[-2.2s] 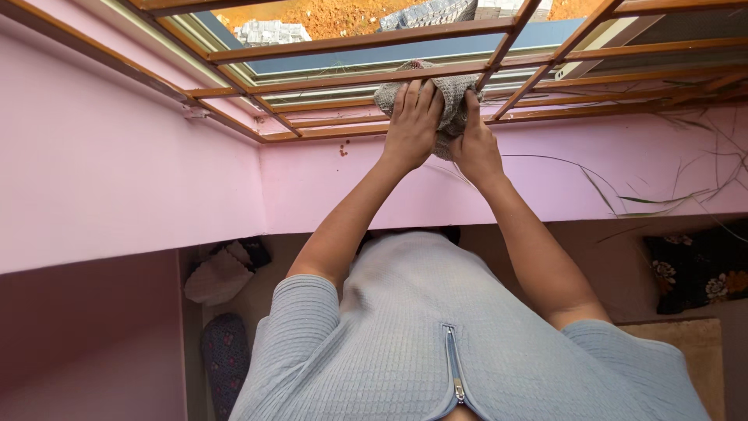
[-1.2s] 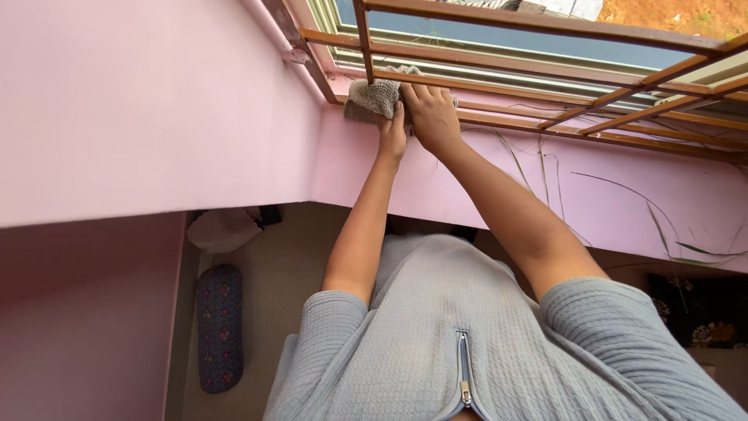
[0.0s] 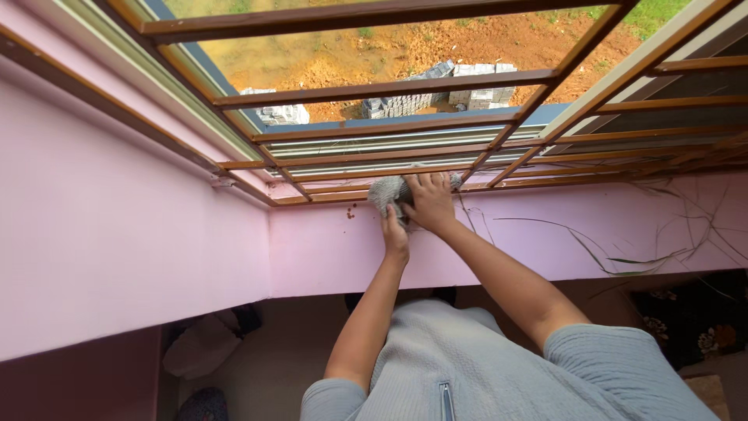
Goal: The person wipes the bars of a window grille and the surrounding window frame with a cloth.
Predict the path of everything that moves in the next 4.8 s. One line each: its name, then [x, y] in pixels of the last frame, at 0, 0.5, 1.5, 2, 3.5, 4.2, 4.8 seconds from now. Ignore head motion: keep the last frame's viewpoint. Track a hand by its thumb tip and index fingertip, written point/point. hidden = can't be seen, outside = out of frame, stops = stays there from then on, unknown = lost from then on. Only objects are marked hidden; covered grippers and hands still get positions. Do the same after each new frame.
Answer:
grey knitted cleaning cloth: [400, 193] [423, 190] [506, 156] [481, 170] [508, 110] [717, 139] [620, 116]
left hand: [387, 204]/[389, 192] [415, 200]/[421, 189] [497, 144]/[488, 141] [499, 146]/[484, 142] [495, 166]/[487, 131] [519, 153]/[505, 127] [616, 123]/[580, 82]
right hand: [403, 202]/[404, 174] [446, 201]/[434, 188] [484, 173]/[508, 153] [474, 175]/[484, 161] [470, 131]/[472, 108] [677, 165]/outside [566, 142]/[563, 127]

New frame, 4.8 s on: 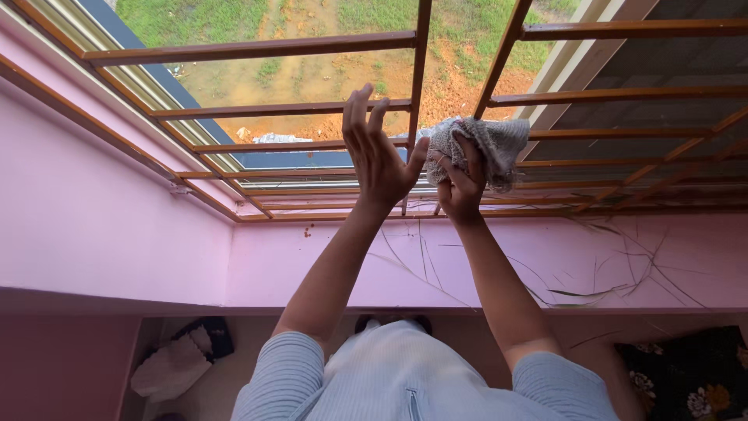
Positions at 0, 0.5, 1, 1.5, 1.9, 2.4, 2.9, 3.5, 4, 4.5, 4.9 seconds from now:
grey knitted cleaning cloth: [477, 150] [418, 85] [416, 191] [399, 187] [502, 161] [502, 121] [530, 41] [540, 79] [496, 111] [466, 190] [531, 98]
left hand: [427, 146]/[386, 113] [395, 139]/[388, 124] [400, 160]/[384, 112] [395, 148]/[381, 106] [416, 112]/[393, 116] [416, 108]/[393, 115] [415, 118]/[389, 117] [412, 120]/[392, 111] [413, 125]/[394, 106] [417, 122]/[396, 107] [410, 123]/[390, 112]
right hand: [441, 170]/[435, 157] [392, 94]/[398, 53] [413, 163]/[437, 143] [398, 172]/[413, 144] [475, 171]/[549, 155] [456, 144]/[461, 126] [486, 58]/[550, 9] [486, 101]/[542, 78] [453, 141]/[444, 120] [446, 204]/[434, 193] [464, 114]/[499, 81]

